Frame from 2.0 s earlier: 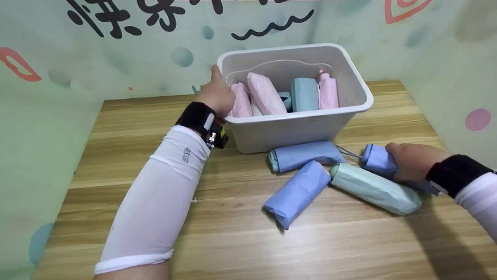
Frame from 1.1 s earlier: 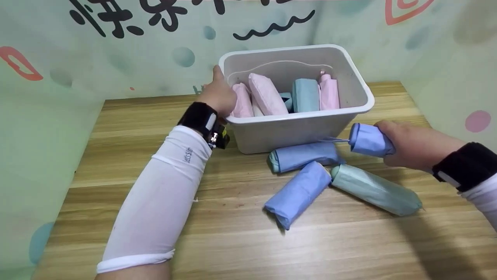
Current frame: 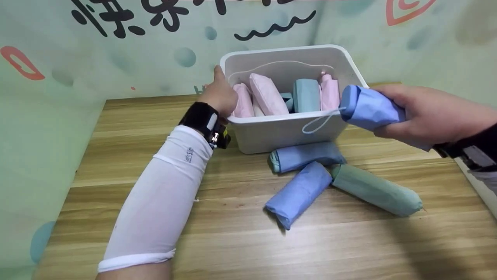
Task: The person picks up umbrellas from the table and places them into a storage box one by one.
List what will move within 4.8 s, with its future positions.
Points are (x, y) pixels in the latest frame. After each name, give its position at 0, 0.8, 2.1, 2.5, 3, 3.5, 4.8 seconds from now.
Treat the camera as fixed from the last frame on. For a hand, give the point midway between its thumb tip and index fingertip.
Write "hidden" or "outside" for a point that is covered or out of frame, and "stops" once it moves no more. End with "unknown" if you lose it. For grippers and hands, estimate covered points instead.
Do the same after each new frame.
blue folded umbrella with blue strap: (384, 116) (356, 83) (323, 81) (320, 87) (319, 90) (305, 87) (289, 94)
right hand: (367, 111) (344, 67) (312, 66) (314, 74) (318, 78) (304, 75) (291, 85)

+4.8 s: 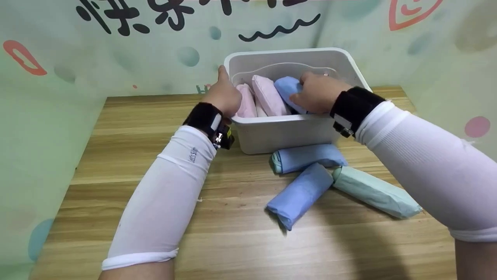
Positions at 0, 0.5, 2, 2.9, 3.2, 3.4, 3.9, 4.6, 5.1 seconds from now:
right hand: (296, 85) (299, 91) (303, 93) (331, 91) (346, 113) (350, 138) (356, 172) (365, 191) (366, 184)

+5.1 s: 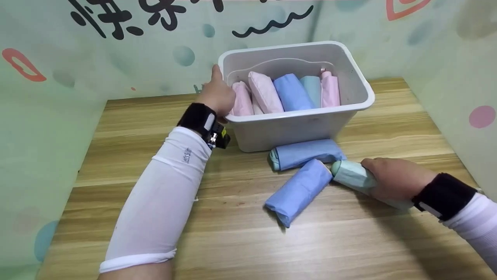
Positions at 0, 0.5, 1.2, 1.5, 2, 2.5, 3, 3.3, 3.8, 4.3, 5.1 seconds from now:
mint green folded umbrella: (368, 182) (367, 172) (365, 140) (360, 121) (349, 88) (328, 65) (319, 66) (311, 82) stops
right hand: (366, 178) (366, 170) (357, 139) (351, 117) (342, 80) (323, 53) (318, 55) (320, 69) (319, 71) (318, 77) (320, 76)

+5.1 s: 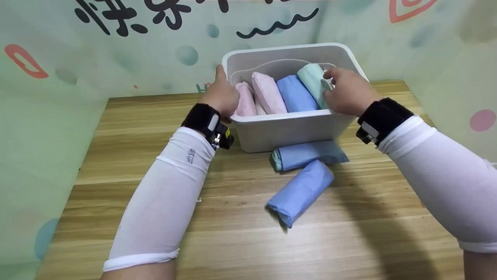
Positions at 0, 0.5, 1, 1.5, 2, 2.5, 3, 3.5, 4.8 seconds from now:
blue folded umbrella with mint end: (309, 155) (309, 155) (309, 155) (309, 155) (307, 156) (308, 161) (309, 158) (305, 150) (297, 83)
right hand: (324, 77) (323, 80) (320, 112) (318, 148) (322, 150) (322, 159) (324, 156) (319, 144) (308, 89)

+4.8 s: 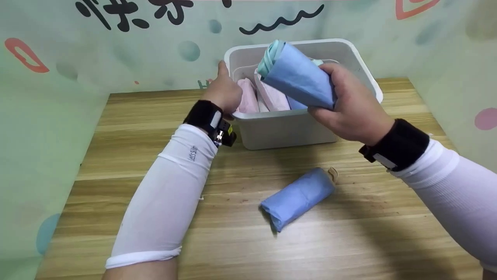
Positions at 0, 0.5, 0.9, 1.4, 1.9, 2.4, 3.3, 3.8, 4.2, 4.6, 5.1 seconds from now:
blue folded umbrella with mint end: (301, 78) (288, 64) (283, 70) (284, 72) (284, 75) (282, 84) (273, 96) stops
right hand: (313, 84) (299, 72) (295, 76) (296, 78) (295, 80) (296, 77) (289, 89) (290, 85) (290, 92) (290, 120) (285, 175)

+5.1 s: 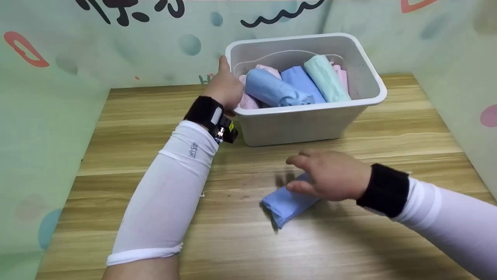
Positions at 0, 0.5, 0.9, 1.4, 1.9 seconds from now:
blue folded umbrella with beige strap: (297, 198) (304, 203) (320, 200) (324, 176) hidden
right hand: (286, 168) (288, 187) (301, 186) (309, 168) unknown

